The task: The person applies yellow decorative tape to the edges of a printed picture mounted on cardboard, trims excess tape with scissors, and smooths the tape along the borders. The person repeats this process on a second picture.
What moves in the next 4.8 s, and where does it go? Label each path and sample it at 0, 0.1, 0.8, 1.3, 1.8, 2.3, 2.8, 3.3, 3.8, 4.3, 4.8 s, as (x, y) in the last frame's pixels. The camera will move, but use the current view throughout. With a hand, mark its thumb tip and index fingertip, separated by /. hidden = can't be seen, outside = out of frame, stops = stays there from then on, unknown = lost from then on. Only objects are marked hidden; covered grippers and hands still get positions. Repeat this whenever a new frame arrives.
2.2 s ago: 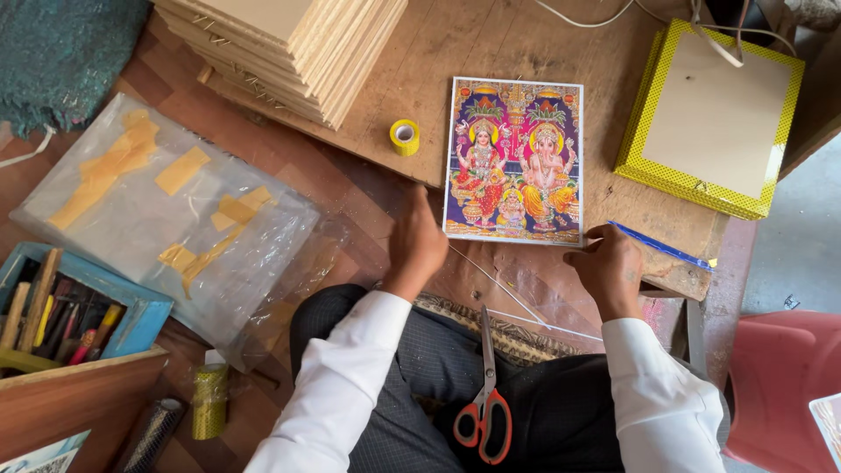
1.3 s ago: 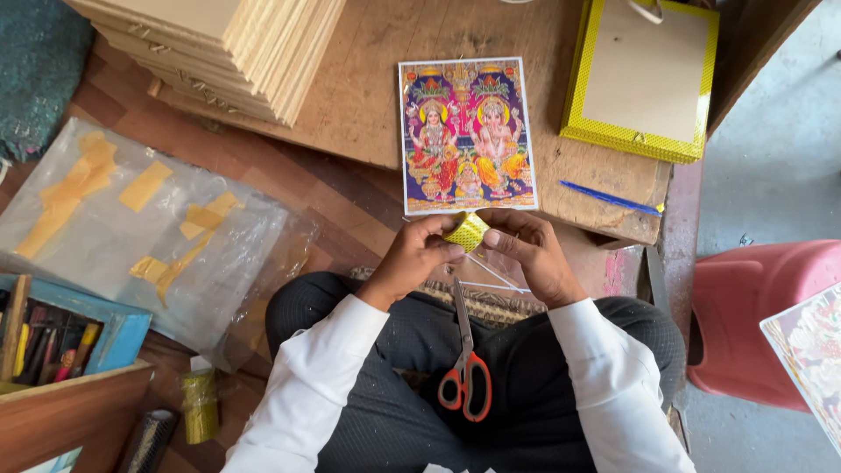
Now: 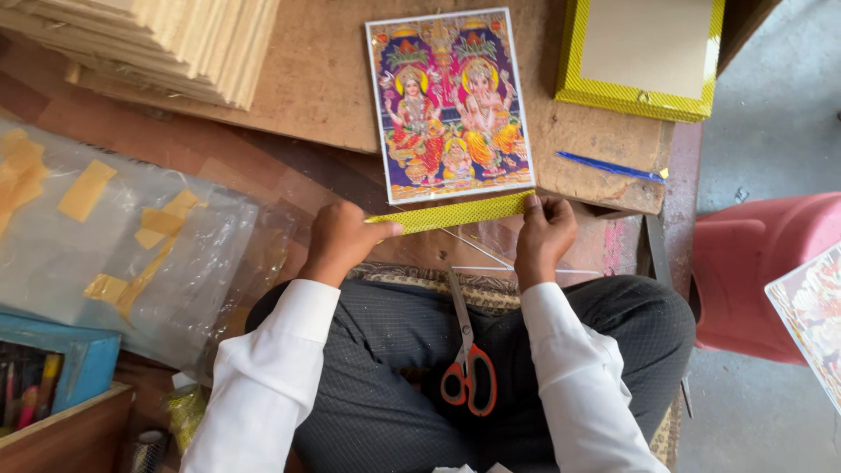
small yellow tape roll: (369, 225) (369, 224) (389, 212) (393, 208) (394, 206) (388, 204) (386, 209) (392, 211) (393, 209) (397, 211) (400, 213)
left hand: (396, 227)/(359, 235) (397, 229)/(359, 239) (403, 200)/(395, 202) (407, 195)/(400, 197) (404, 189)/(396, 190) (400, 189)/(394, 193) (399, 192)/(395, 194) (401, 193)/(398, 194) (400, 194)/(400, 194) (402, 189)/(409, 158) (403, 194)/(417, 168)
right hand: (533, 195)/(534, 205) (535, 195)/(534, 204) (548, 180)/(546, 190) (551, 174)/(550, 187) (546, 170)/(556, 168) (541, 170)/(545, 169) (541, 173)/(543, 172) (425, 224)/(410, 188) (517, 210)/(520, 171) (502, 189)/(525, 171) (464, 305)/(471, 293)

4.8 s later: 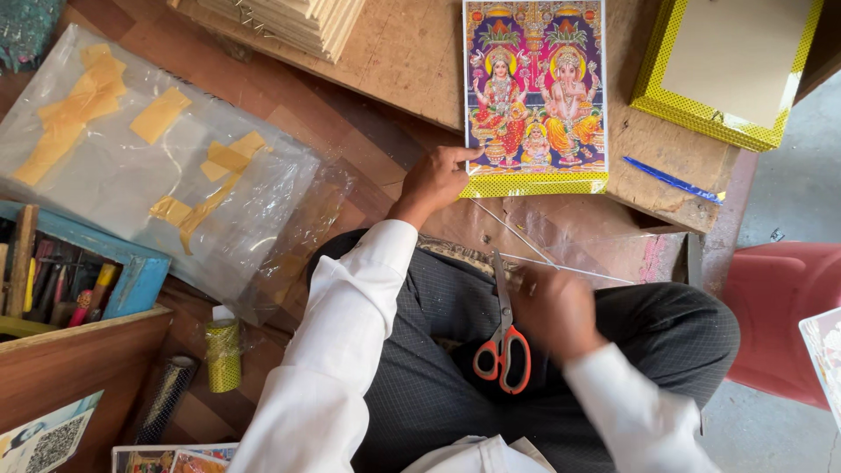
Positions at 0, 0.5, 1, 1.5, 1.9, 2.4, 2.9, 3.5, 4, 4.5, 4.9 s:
orange-handled scissors: (506, 328) (481, 324) (470, 266) (469, 254) stops
right hand: (510, 284)/(517, 275) (503, 342)/(500, 336) (479, 271)/(465, 290) (472, 260)/(463, 273) (470, 262)/(462, 270) (466, 264)/(459, 254) (471, 260)/(466, 272) (474, 260)/(463, 255) (474, 260)/(466, 262) (486, 257)/(466, 258) (478, 259)/(470, 268)

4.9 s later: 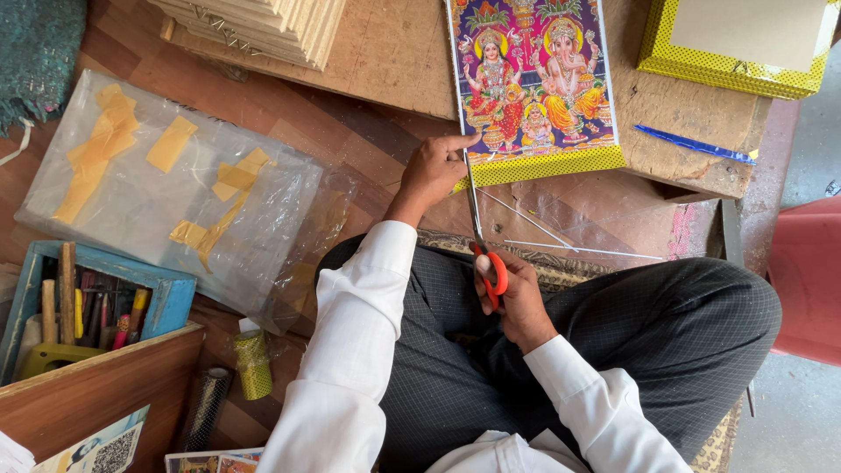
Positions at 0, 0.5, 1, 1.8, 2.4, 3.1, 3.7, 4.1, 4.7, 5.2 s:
small yellow tape roll: (459, 184) (461, 183) (460, 184) (460, 184) (458, 187) (424, 130) (391, 76) stops
orange-handled scissors: (481, 244) (484, 244) (481, 247) (483, 244) (492, 266) (511, 322) stops
left hand: (459, 164)/(476, 136) (462, 164)/(479, 136) (461, 164)/(478, 138) (463, 163)/(479, 137) (461, 167)/(478, 135) (417, 87)/(400, 17) (455, 82)/(433, 40) (466, 80)/(447, 35) (462, 76)/(445, 40) (470, 80)/(452, 37)
right hand: (481, 257)/(476, 265) (487, 253)/(479, 271) (481, 263)/(470, 263) (484, 259)/(472, 254) (483, 289)/(482, 271) (558, 239)/(573, 207) (589, 51)/(627, 6) (585, 34)/outside (590, 42)/outside (585, 42)/outside

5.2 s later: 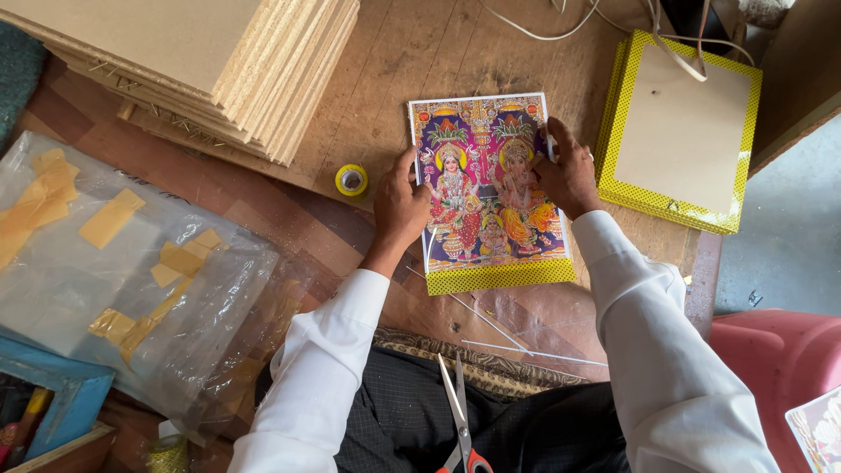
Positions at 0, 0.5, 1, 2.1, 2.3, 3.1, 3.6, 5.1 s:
printed deity picture on cardboard: (486, 189) (486, 188) (480, 188) (480, 185) (479, 184) (479, 183) (477, 185) (507, 321)
left hand: (428, 186)/(413, 147) (444, 235)/(431, 203) (423, 222)/(418, 200) (472, 277)/(435, 227) (480, 277)/(440, 226) (448, 275)/(432, 218) (417, 269)/(430, 219) (468, 308)/(457, 275)
right hand: (536, 162)/(552, 120) (565, 244)/(568, 225) (561, 253)/(559, 234) (521, 274)/(541, 242) (503, 278)/(535, 251) (530, 272)/(535, 242) (549, 267)/(536, 236) (573, 335)/(572, 312)

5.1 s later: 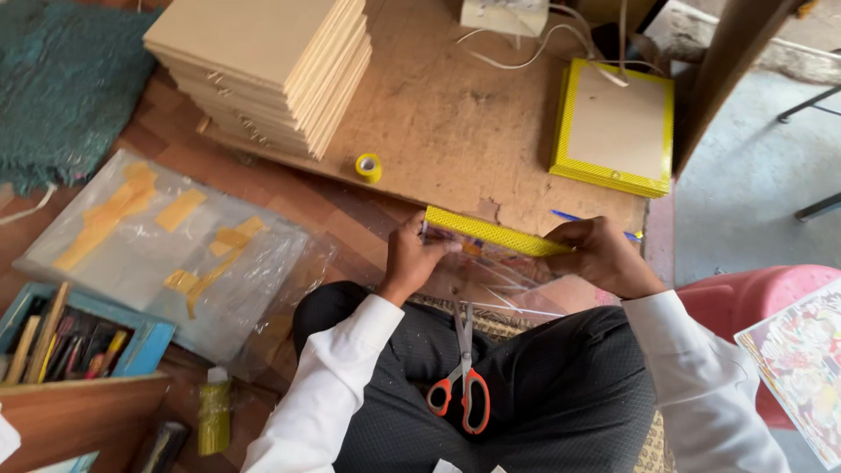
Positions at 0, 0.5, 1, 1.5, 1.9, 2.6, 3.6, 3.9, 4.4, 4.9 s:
printed deity picture on cardboard: (493, 250) (503, 250) (499, 248) (475, 238) (498, 241) (493, 246) (494, 205) (485, 183) (464, 181) (463, 179)
left hand: (462, 240)/(453, 216) (448, 211)/(452, 214) (439, 205)/(442, 221) (438, 206)/(445, 214) (467, 223)/(473, 208) (443, 221)/(438, 212) (419, 116)/(420, 116) (405, 141)/(418, 142) (426, 220)/(427, 228) (428, 226)/(428, 232)
right hand: (545, 262)/(543, 245) (574, 241)/(573, 257) (576, 237)/(574, 229) (510, 236)/(507, 222) (527, 238)/(526, 227) (560, 251)/(563, 240) (553, 242)/(543, 235) (544, 227)/(533, 228) (511, 228)/(496, 251) (505, 229)/(498, 239)

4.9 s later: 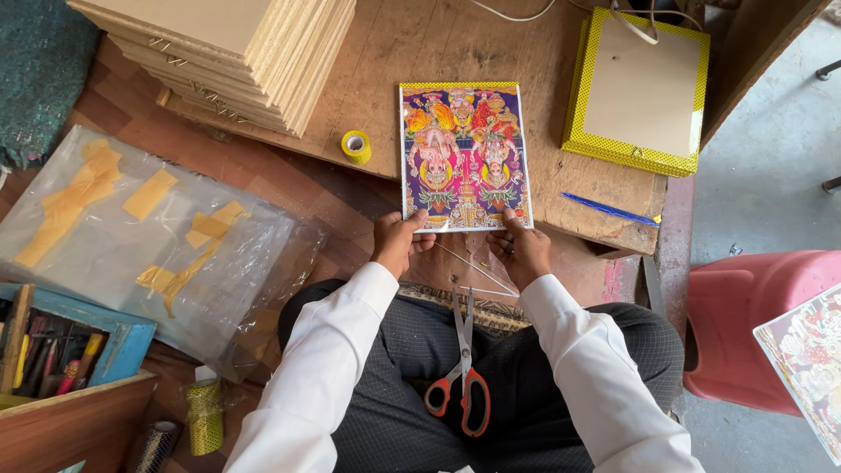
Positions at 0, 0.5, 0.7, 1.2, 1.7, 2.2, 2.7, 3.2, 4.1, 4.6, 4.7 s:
printed deity picture on cardboard: (464, 156) (465, 152) (466, 152) (466, 145) (465, 145) (466, 145) (465, 146) (466, 146) (562, 151) (535, 169) (524, 173)
left hand: (426, 209)/(426, 215) (427, 211)/(427, 215) (428, 210)/(427, 213) (428, 209)/(390, 194) (447, 225)/(440, 197) (449, 226)/(420, 191) (442, 210)/(389, 183) (457, 203)/(460, 207) (465, 234)/(465, 208) (470, 238)/(473, 223) (470, 237)/(473, 225)
right hand: (510, 211)/(502, 221) (506, 217)/(503, 226) (507, 218)/(503, 223) (511, 230)/(518, 225) (504, 226)/(520, 215) (509, 220)/(529, 225) (503, 210)/(504, 224) (504, 212)/(500, 223) (565, 230)/(582, 205) (524, 300)/(573, 255) (517, 302)/(577, 259)

